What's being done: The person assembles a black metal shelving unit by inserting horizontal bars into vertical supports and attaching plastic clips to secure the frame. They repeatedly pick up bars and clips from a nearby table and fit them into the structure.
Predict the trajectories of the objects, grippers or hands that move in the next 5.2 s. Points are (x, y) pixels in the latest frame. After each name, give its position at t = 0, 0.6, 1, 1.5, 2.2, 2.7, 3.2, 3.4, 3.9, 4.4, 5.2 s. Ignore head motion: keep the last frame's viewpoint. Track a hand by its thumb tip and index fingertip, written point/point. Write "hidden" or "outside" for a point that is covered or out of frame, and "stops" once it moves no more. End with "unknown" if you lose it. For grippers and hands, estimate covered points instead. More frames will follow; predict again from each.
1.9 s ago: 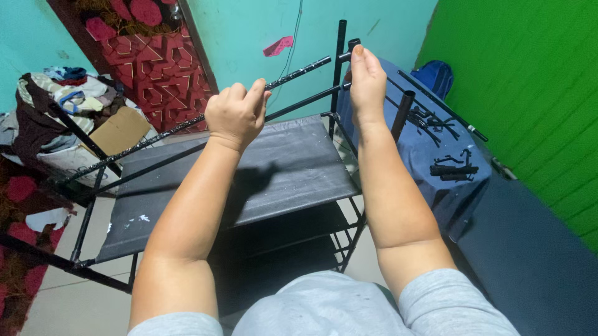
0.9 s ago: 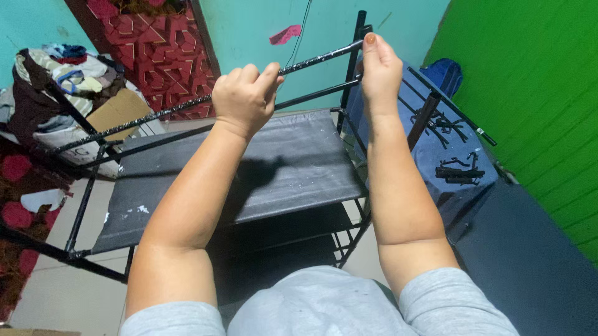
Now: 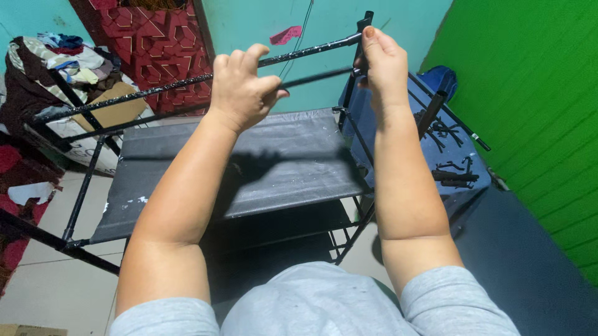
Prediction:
black double-bar rail: (198, 93) (193, 91) (199, 91) (201, 91) (199, 87) (201, 85) (197, 86) (191, 83) (194, 79) (184, 75) (200, 44)
black two-socket plastic connector: (363, 49) (372, 40) (370, 40) (365, 39) (364, 36) (366, 33) (365, 36) (363, 38) (364, 37) (362, 42) (366, 42)
left hand: (288, 95)/(275, 88) (285, 92)/(270, 89) (289, 91)/(272, 88) (286, 93)/(270, 87) (289, 88)/(277, 79) (289, 86)/(275, 77) (289, 88)/(275, 78) (289, 87)/(274, 77) (290, 84)/(274, 77) (290, 85)/(275, 77) outside
right hand: (369, 26)/(359, 28) (382, 20)/(365, 27) (379, 21)/(361, 30) (373, 27)/(361, 22) (370, 21)/(361, 13) (371, 17)/(364, 10) (370, 16)/(357, 24) (366, 17)/(354, 24) (362, 24)/(358, 17) (358, 27)/(353, 27) (369, 21)/(363, 32)

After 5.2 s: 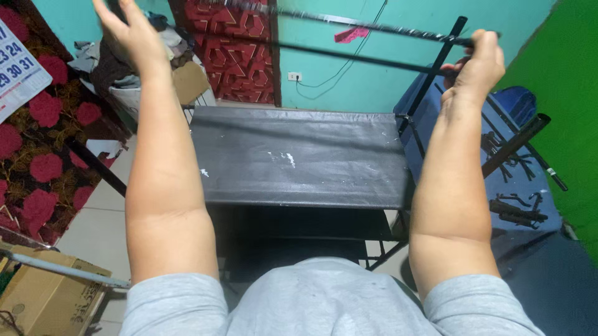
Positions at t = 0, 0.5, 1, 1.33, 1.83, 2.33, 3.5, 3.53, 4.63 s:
black double-bar rail: (304, 33) (306, 71) (285, 57) (296, 48) (349, 22) outside outside outside (318, 12)
black two-socket plastic connector: (472, 54) (461, 72) (469, 69) (481, 52) (514, 33) (560, 8) outside outside (494, 16)
left hand: outside (130, 36)/(125, 48) (116, 23)/(112, 24) (121, 21)/(99, 38) unknown
right hand: (483, 32)/(471, 44) (473, 52)/(465, 57) (475, 52)/(465, 56) (497, 35)/(485, 42) unknown

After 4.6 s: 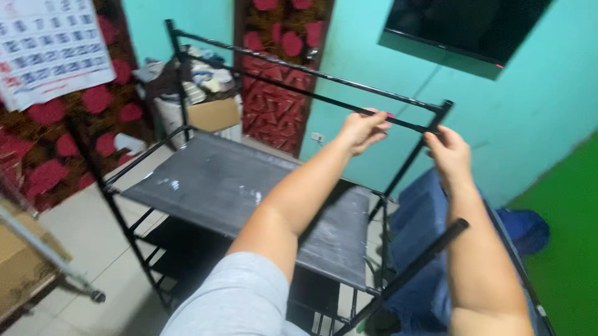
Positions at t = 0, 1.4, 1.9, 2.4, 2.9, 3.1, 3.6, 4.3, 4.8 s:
black double-bar rail: (304, 81) (292, 88) (303, 81) (302, 87) (304, 85) (311, 87) (300, 85) stops
black two-socket plastic connector: (438, 118) hidden (426, 123) stops
left hand: (383, 114)/(380, 113) (174, 41)/(172, 54) (207, 63)/(212, 55) (208, 70)/(213, 69) (207, 71)/(209, 71) (210, 72)/(206, 72) (201, 67)/(202, 60) (241, 127)/(240, 128) (352, 179)/(350, 184)
right hand: (428, 135)/(431, 126) (215, 109)/(225, 107) (203, 93)/(213, 86) (203, 92)/(210, 94) (202, 91)/(207, 94) (204, 91)/(211, 94) (214, 102)/(223, 96) (256, 129)/(262, 123) (411, 153)/(411, 155)

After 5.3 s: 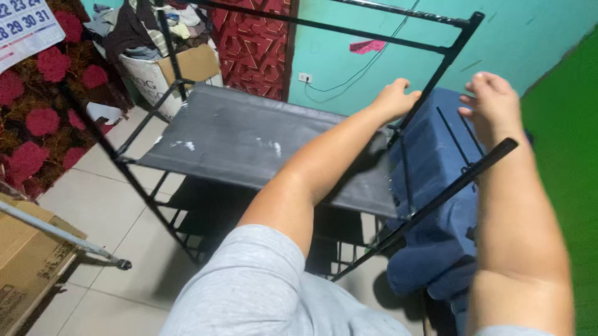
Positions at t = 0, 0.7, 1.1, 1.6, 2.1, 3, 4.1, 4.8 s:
black double-bar rail: (313, 11) (309, 9) (327, 31) (292, 71) (260, 117) (265, 123) (274, 123) (274, 123)
black two-socket plastic connector: (463, 37) (464, 29) outside (440, 71) (403, 135) (396, 149) (413, 146) (413, 146)
black upright metal pole: (460, 184) (460, 184) (460, 184) (460, 184) (460, 184) (460, 184) (428, 151) (427, 153)
black upright metal pole: (420, 101) (441, 84) (458, 80) (500, 83) (500, 83) (500, 83) (500, 83) hidden
left hand: (418, 95)/(405, 86) (444, 65)/(439, 61) (442, 54)/(434, 58) (346, 79)/(349, 85) (326, 130)/(327, 137) (398, 210)/(392, 194) (385, 199)/(381, 196) (384, 198)/(381, 193)
right hand: (475, 78)/(475, 76) (454, 40)/(447, 40) (490, 1)/outside (437, 78)/(429, 87) (396, 133)/(396, 149) (403, 153)/(398, 167) (403, 149)/(408, 172) (406, 156)/(400, 166)

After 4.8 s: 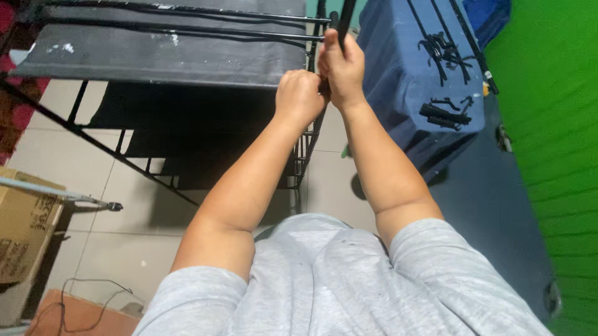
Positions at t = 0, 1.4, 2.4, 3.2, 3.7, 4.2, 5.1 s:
black upright metal pole: (345, 23) (357, 8) outside outside outside outside outside
left hand: (321, 91)/(317, 86) (341, 85)/(325, 75) (347, 3)/outside (351, 4)/outside (349, 6)/outside stops
right hand: (330, 33)/(328, 49) outside outside outside outside outside outside

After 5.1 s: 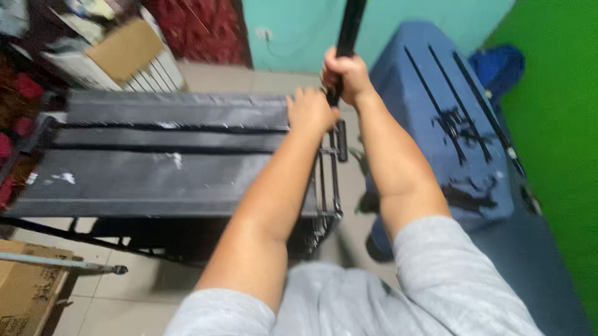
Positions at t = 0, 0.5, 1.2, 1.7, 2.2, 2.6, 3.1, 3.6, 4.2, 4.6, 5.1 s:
black upright metal pole: (349, 37) (347, 36) (353, 59) (343, 37) (295, 74) (250, 107) (233, 152) (165, 203) hidden hidden hidden
black upright metal pole: (343, 37) (337, 37) (337, 37) (336, 36) (288, 74) (244, 108) (234, 145) (167, 195) hidden hidden hidden
short black plastic connector tube: (469, 200) (469, 200) (469, 200) (469, 200) (469, 200) (469, 200) (469, 200) (469, 200) (469, 200) (469, 200) (454, 204)
left hand: (335, 112)/(321, 96) (332, 113)/(319, 99) (332, 114)/(316, 94) (333, 114)/(312, 89) (322, 93)/(301, 76) (220, 78)/(211, 69) (173, 147)/(123, 139) (279, 165)/(278, 151) (468, 206)/(460, 189) (451, 196)/(448, 187) (424, 198)/(433, 191)
right hand: (328, 55)/(332, 60) (323, 67)/(320, 62) (324, 80)/(323, 72) (326, 41)/(332, 60) unknown

